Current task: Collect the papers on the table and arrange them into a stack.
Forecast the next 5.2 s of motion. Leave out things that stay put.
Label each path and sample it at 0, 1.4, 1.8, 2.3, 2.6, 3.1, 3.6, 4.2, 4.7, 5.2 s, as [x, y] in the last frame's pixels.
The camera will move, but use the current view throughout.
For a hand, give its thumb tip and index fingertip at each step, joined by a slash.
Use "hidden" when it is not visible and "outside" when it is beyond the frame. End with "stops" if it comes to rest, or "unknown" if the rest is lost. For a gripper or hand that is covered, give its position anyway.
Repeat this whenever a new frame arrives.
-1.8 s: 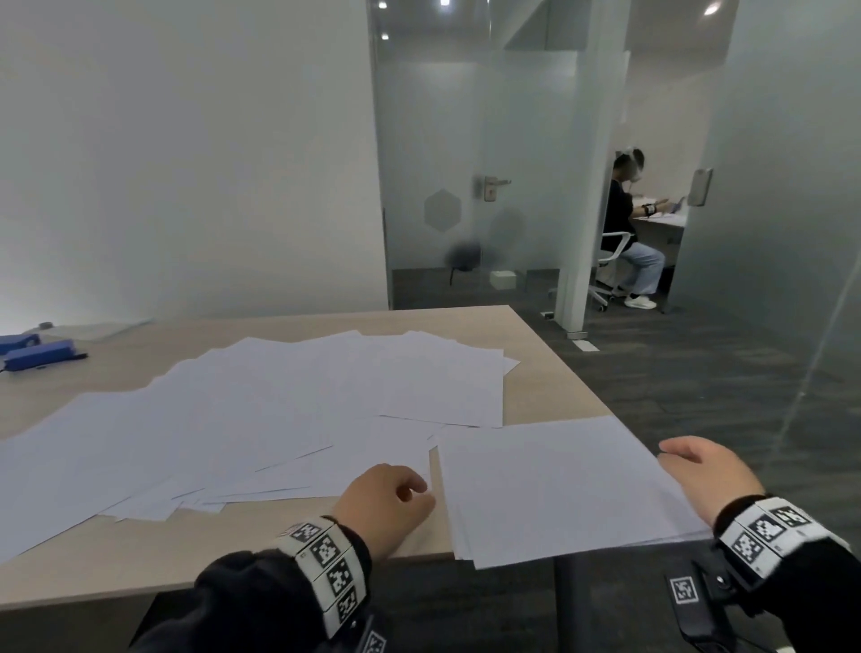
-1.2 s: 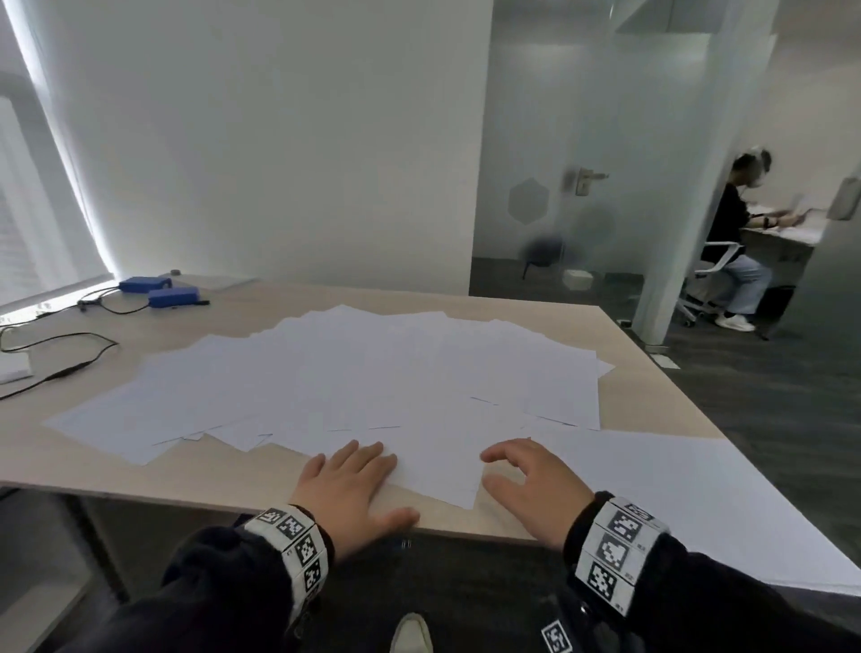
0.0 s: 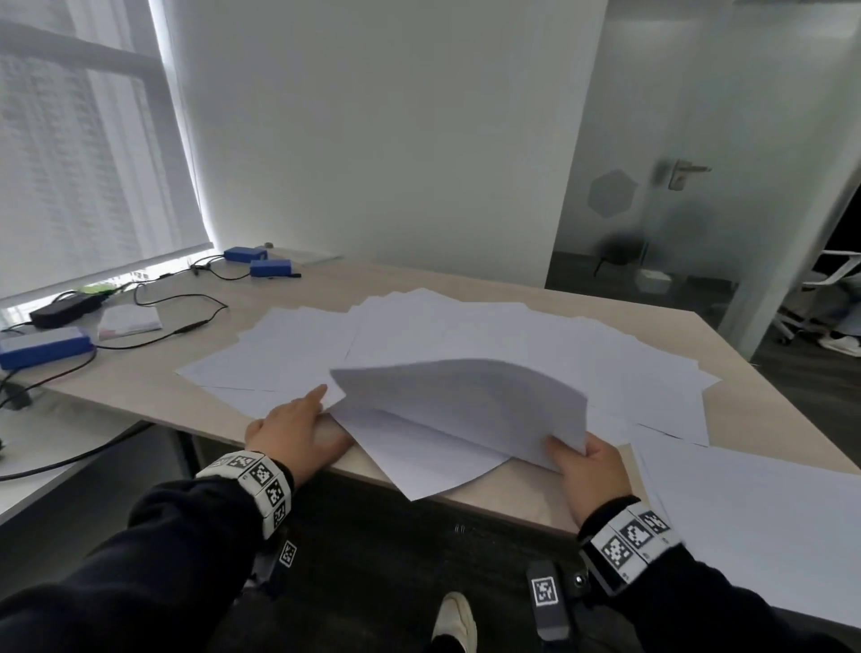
thick bunch of white paper sheets: [471, 404] [448, 425] [439, 421] [420, 407] [418, 403] [426, 432] [428, 420] [441, 417] [442, 411] [434, 406]
left hand: [353, 423]/[329, 386] [396, 474]/[411, 427] [398, 459]/[390, 402] [272, 416]/[273, 374] [281, 403]/[298, 398] [318, 402]/[335, 404] [303, 435]/[321, 421] [363, 454]/[382, 424] [298, 435]/[318, 428] [335, 439]/[346, 436]
right hand: [546, 442]/[539, 447] [439, 490]/[439, 453] [464, 473]/[444, 472] [474, 466]/[486, 483] [486, 478]/[458, 457] [484, 489]/[454, 458] [493, 485]/[465, 443] [484, 496]/[455, 461] [494, 491]/[458, 460] [506, 487]/[466, 442]

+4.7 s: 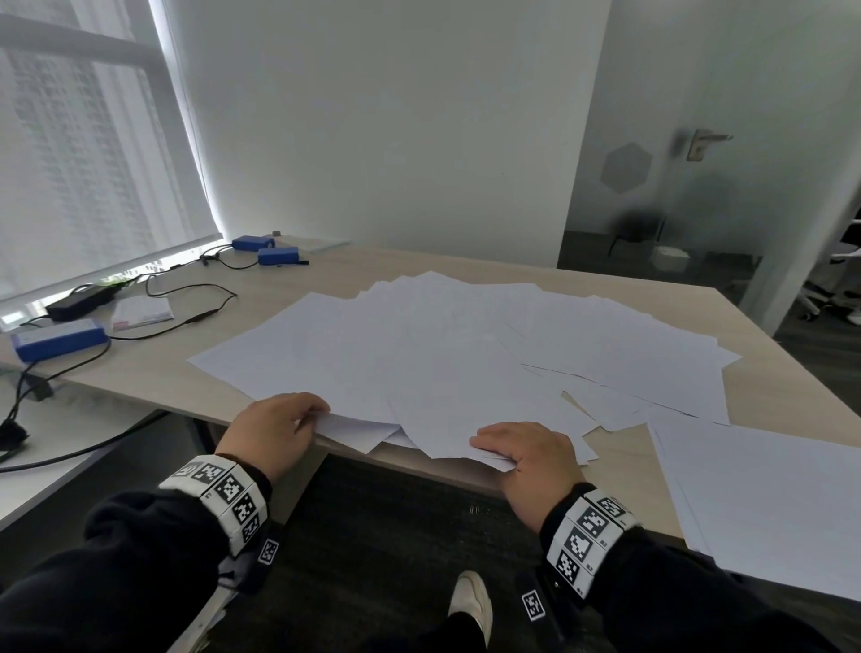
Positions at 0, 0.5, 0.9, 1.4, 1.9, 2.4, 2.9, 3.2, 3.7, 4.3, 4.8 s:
thick bunch of white paper sheets: [451, 393] [442, 388] [438, 397] [433, 376] [539, 311] [618, 321] [618, 317] [588, 315] [597, 316] [547, 322] [546, 347]
single white paper sheet: hidden hidden hidden hidden [392, 356] [430, 377] [394, 364] [409, 393] [441, 432] [514, 360] hidden
left hand: [307, 419]/[327, 413] [343, 422]/[355, 420] [391, 451]/[421, 445] [368, 429]/[340, 370] [383, 357]/[321, 328] [423, 362]/[359, 319] [346, 350]/[321, 341] [339, 340]/[333, 345] [413, 469]/[423, 447] [524, 288]/[518, 293] [558, 267]/[551, 272]
right hand: [505, 472]/[467, 442] [516, 468]/[475, 423] [504, 466]/[470, 430] [525, 432]/[493, 430] [647, 323]/[651, 327] [711, 347]/[715, 348] [702, 349]/[709, 358] [681, 348]/[688, 358] [689, 349]/[695, 358] [633, 326]/[622, 325] [609, 347]/[613, 338]

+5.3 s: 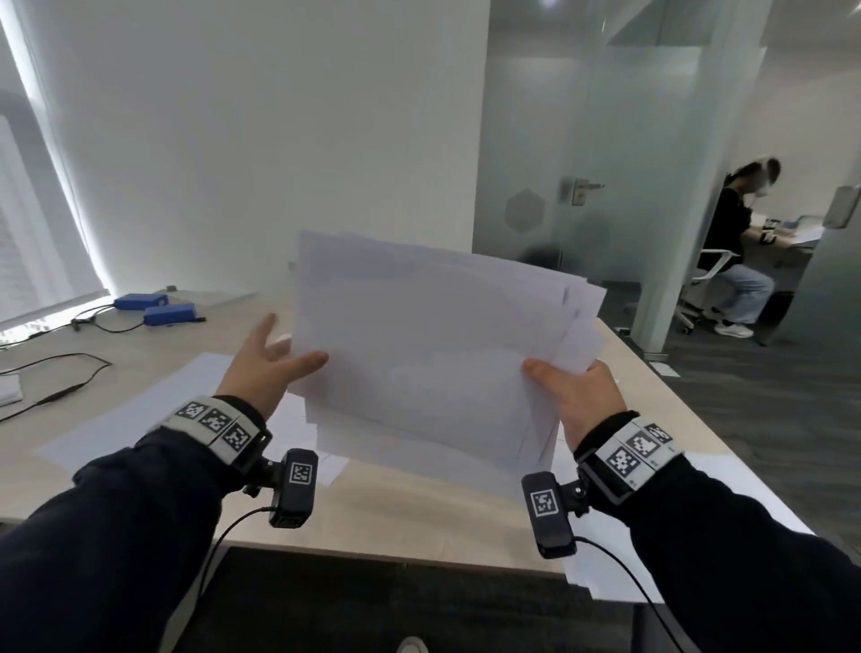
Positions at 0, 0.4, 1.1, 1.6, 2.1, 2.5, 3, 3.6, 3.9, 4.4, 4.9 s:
thick bunch of white paper sheets: [437, 361] [423, 383] [429, 388] [431, 408] [435, 406] [610, 461] [652, 517] [657, 519] [649, 515] [648, 499] [648, 499]
left hand: [334, 353]/[287, 314] [319, 388]/[316, 378] [335, 380]/[332, 371] [347, 416]/[339, 397] [341, 431]/[353, 423] [519, 482]/[528, 455] [607, 530]/[567, 472] [635, 590]/[586, 506] [632, 583]/[586, 508] [628, 582]/[579, 497] [474, 546]/[469, 512]
right hand: [525, 361]/[528, 356] [504, 409]/[505, 392] [497, 386]/[505, 372] [495, 415]/[501, 403] [537, 446]/[530, 425] [773, 497]/[768, 463] [831, 540]/[835, 511] [817, 615]/[833, 552] [804, 596]/[821, 543] [793, 607]/[812, 546] [642, 517]/[629, 508]

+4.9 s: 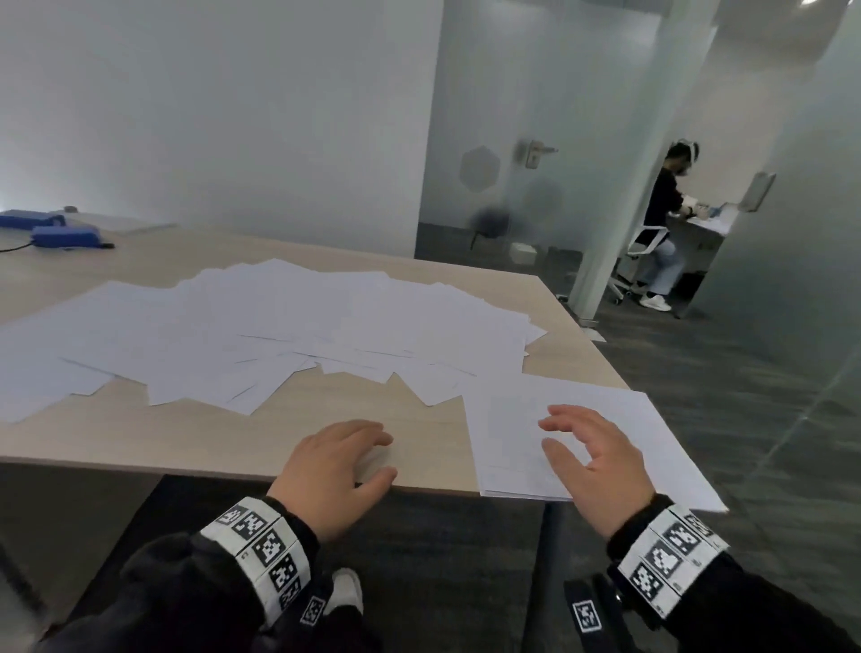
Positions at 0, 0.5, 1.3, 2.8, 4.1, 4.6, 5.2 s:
bunch of white paper sheets: hidden [206, 372] [206, 428] [190, 372] [229, 362] [293, 326] [398, 301]
left hand: [395, 468]/[395, 440] [236, 425]/[212, 377] [161, 475]/[202, 442] [126, 456]/[175, 427] [144, 442]/[117, 394] [183, 421]/[128, 360] [248, 466]/[223, 412]
right hand: [551, 440]/[540, 433] [297, 415]/[290, 404] [204, 488]/[234, 405] [280, 406]/[262, 406] [303, 407]/[278, 405] [368, 372]/[388, 380] [440, 343]/[448, 350]

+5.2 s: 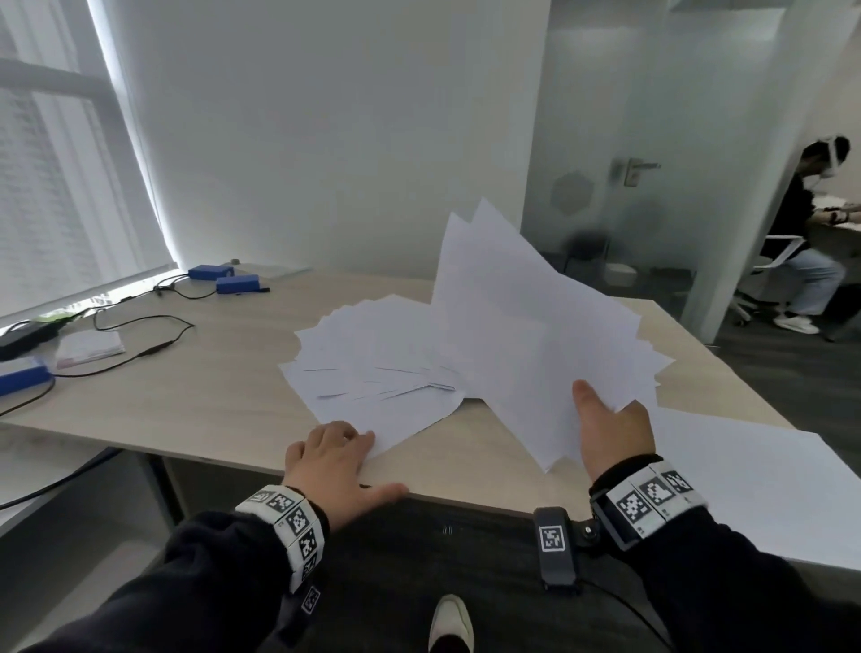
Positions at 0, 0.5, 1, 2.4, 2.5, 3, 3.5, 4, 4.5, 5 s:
bunch of white paper sheets: [535, 334] [405, 432] [442, 392] [470, 375] [471, 372] [669, 429] [719, 484] [721, 484] [721, 485] [708, 487]
left hand: [403, 484]/[373, 434] [377, 492]/[400, 485] [365, 424]/[281, 350] [392, 408]/[397, 407] [396, 404]/[402, 401] [579, 440]/[591, 404] [652, 466]/[625, 421] [716, 546]/[665, 447] [718, 545]/[673, 459] [710, 542]/[665, 470]
right hand: [582, 375]/[588, 382] [462, 485]/[445, 456] [523, 407]/[521, 400] [563, 426]/[559, 411] [575, 421]/[569, 412] [846, 468]/[833, 431] outside outside [843, 453]/[828, 440] [690, 448]/[696, 410]

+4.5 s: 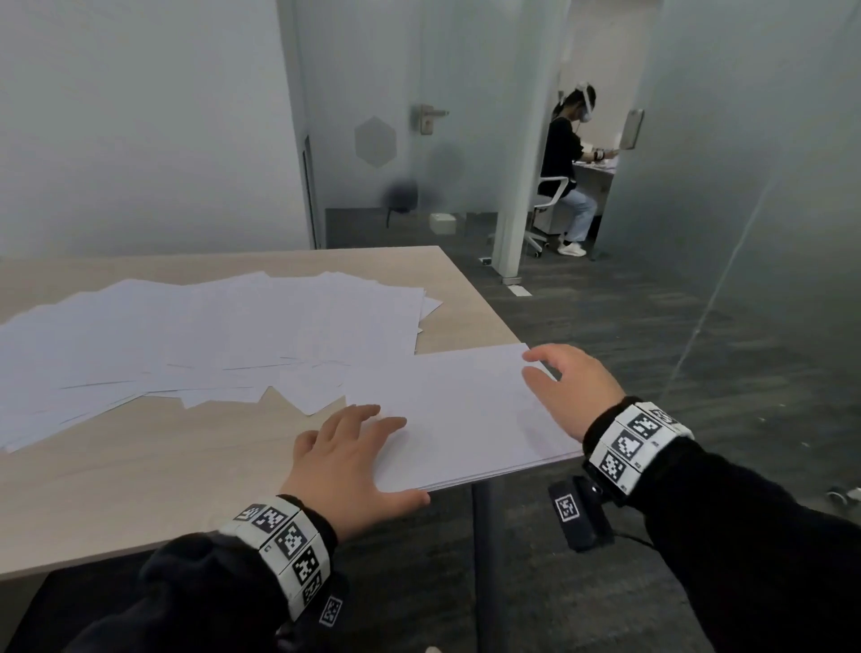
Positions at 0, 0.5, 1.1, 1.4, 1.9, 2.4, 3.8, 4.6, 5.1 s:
bunch of white paper sheets: [460, 417] [458, 420] [455, 423] [456, 423] [435, 430] stops
thin bunch of white paper sheets: hidden hidden hidden hidden hidden [303, 322] [260, 313] [3, 297] [29, 359]
left hand: [427, 490]/[402, 411] [424, 488]/[398, 423] [424, 481]/[401, 416] [422, 486]/[403, 419] [421, 496]/[405, 428] [247, 357]/[268, 361] [227, 334]/[220, 325] outside [22, 434]/[24, 425]
right hand: [526, 369]/[521, 357] [430, 391]/[442, 351] [422, 397]/[428, 362] [420, 396]/[427, 361] [409, 398]/[423, 351] [393, 303]/[398, 313] [321, 302]/[332, 310] [190, 304]/[170, 296] [170, 366]/[169, 348]

